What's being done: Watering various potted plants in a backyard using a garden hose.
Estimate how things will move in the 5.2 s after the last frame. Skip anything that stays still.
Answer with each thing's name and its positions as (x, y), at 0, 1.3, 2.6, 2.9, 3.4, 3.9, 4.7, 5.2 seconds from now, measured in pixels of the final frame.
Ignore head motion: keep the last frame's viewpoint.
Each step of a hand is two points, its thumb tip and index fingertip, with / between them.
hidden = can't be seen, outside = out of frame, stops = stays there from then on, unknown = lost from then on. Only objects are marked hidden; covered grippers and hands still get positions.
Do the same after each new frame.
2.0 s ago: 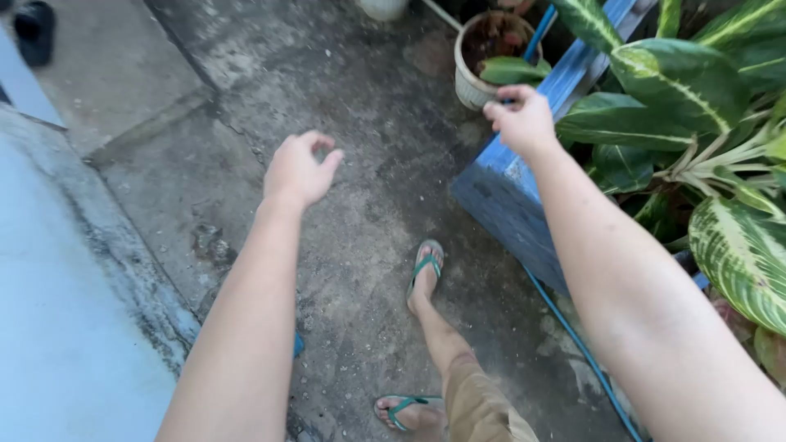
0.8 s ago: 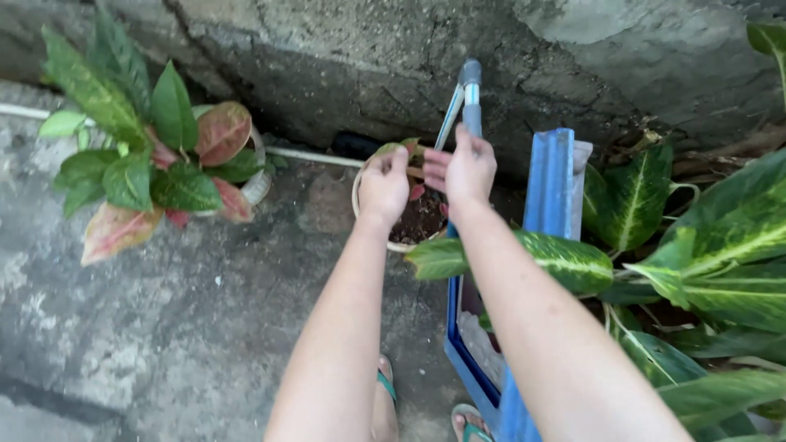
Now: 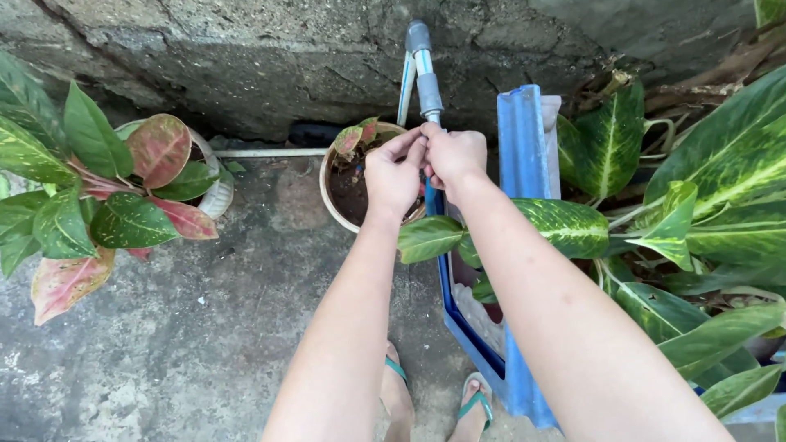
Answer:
metal faucet handle: (435, 133) (443, 134) hidden (488, 148) (488, 148) hidden hidden hidden
left hand: (422, 141)/(422, 130) (427, 148)/(425, 141) (474, 139)/(463, 137) (592, 168)/(574, 177) outside outside outside outside
right hand: (424, 125)/(426, 150) (427, 130)/(445, 159) (554, 110)/(508, 111) (613, 168)/(550, 144) outside outside outside outside

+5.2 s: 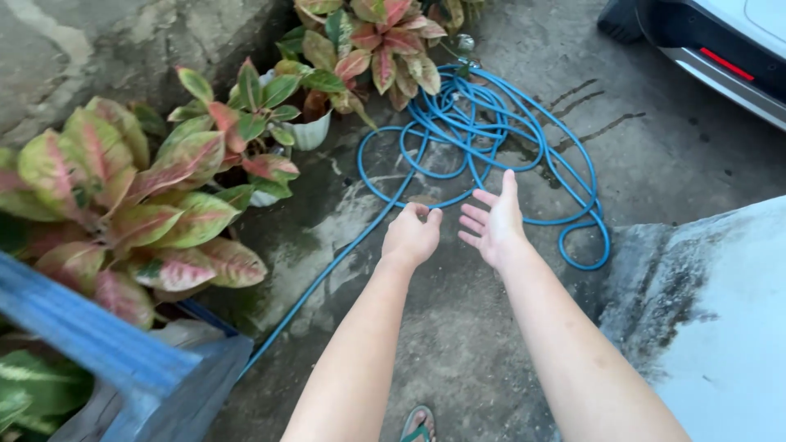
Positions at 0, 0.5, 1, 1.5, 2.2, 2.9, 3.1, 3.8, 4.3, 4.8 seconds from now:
blue garden hose: (479, 135) (479, 135) (479, 135) (479, 135) (479, 135) (479, 135) (479, 135) (466, 55) (455, 90) (446, 83)
left hand: (438, 212)/(425, 215) (450, 139)/(434, 144) (431, 89)/(419, 98) (447, 59)/(440, 73) (452, 62)/(446, 66) (457, 87)/(455, 78) (448, 88)/(448, 89) (464, 72)/(457, 75) (489, 104)/(482, 118) (478, 111)/(474, 124)
right hand: (511, 172)/(476, 191) (500, 120)/(471, 141) (501, 71)/(466, 95) (511, 61)/(480, 84) (504, 52)/(486, 75) (498, 51)/(489, 75) (496, 55)/(482, 79) (481, 53)/(468, 60) (479, 99)/(475, 111) (461, 90)/(461, 91)

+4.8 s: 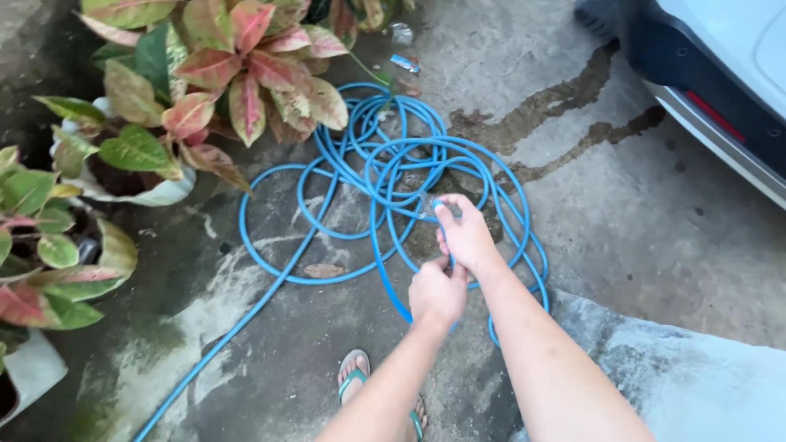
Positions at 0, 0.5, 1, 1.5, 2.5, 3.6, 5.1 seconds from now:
blue garden hose: (411, 211) (411, 223) (412, 214) (410, 207) (389, 199) outside outside
left hand: (464, 260)/(457, 268) (389, 227)/(393, 245) (380, 231)/(385, 247) (380, 214)/(380, 227) (299, 223)/(301, 218) outside outside
right hand: (436, 209)/(435, 203) (436, 204)/(435, 202) (428, 210)/(427, 207) (421, 213)/(421, 209) (309, 224)/(320, 223) outside outside

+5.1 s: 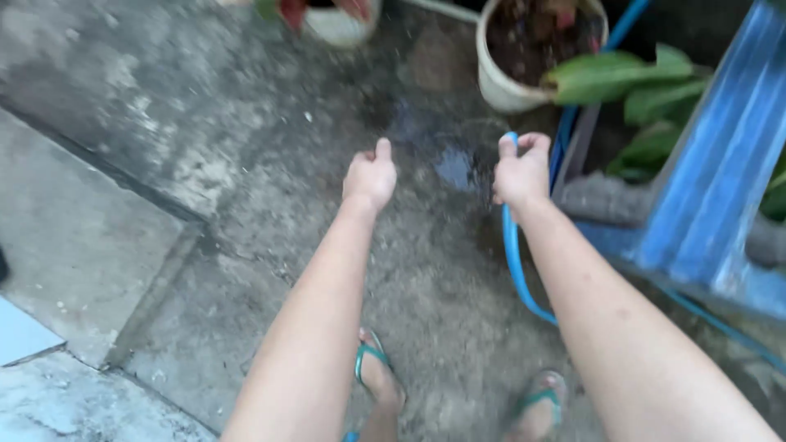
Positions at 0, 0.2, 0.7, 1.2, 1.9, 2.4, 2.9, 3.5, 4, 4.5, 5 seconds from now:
blue garden hose: (516, 264) (496, 247) (478, 222) (481, 199) (510, 197) (526, 226) (520, 220) (505, 239) (507, 241) (503, 236) (479, 206)
left hand: (387, 139)/(373, 155) (416, 131)/(398, 145) (449, 101)/(441, 108) (469, 56)/(470, 59) (475, 62)/(475, 66) (491, 67)/(483, 80) (489, 64)/(483, 67) (457, 90)/(459, 83) (452, 87)/(452, 81) (443, 82)/(454, 106) (395, 86)/(409, 103)
right hand: (503, 137)/(519, 142) (518, 133)/(528, 140) (503, 103)/(510, 104) (497, 69)/(508, 63) (522, 58)/(527, 40) (547, 52)/(551, 34) (534, 61)/(536, 47) (530, 94)/(528, 83) (524, 99)/(519, 86) (497, 104)/(494, 90) (449, 112)/(447, 97)

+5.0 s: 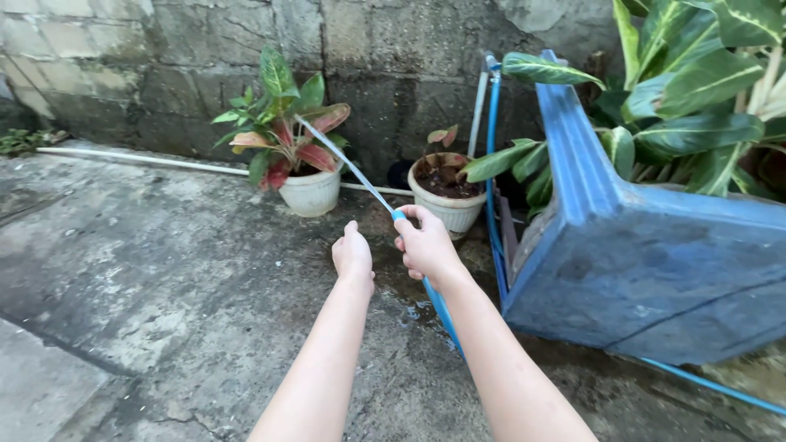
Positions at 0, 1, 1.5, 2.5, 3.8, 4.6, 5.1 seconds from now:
blue garden hose: (442, 313) (424, 313) (428, 301) (377, 290) (402, 341) (402, 337) (400, 335)
left hand: (350, 220)/(365, 238) (339, 219)/(336, 227) (356, 214)/(358, 222) (314, 205)/(351, 220) (323, 203)/(330, 234) (296, 236)/(308, 253) (283, 229)/(298, 238)
right hand: (396, 221)/(393, 214) (382, 218)/(382, 214) (391, 207)/(389, 203) (357, 190)/(353, 186) (360, 208)/(360, 202) (370, 202)/(368, 201) (363, 211)/(362, 212)

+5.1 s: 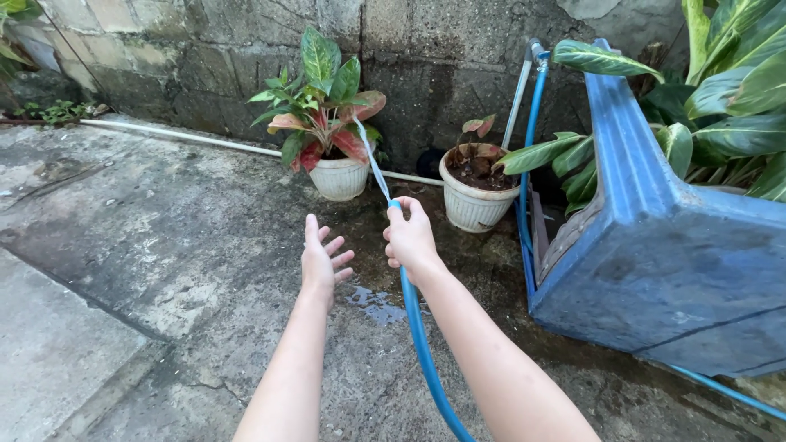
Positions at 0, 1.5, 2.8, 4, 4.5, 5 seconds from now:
blue garden hose: (420, 338) (424, 355) (423, 348) (428, 340) (421, 334) (418, 307)
left hand: (309, 218)/(323, 228) (332, 222)/(339, 228) (335, 234)/(349, 249) (332, 215)/(370, 235) (338, 227)/(369, 247) (321, 241)/(336, 255)
right hand: (392, 207)/(390, 207) (391, 205)/(389, 206) (398, 204)/(396, 205) (398, 199)/(395, 199) (381, 197)/(377, 196) (376, 184)/(375, 181)

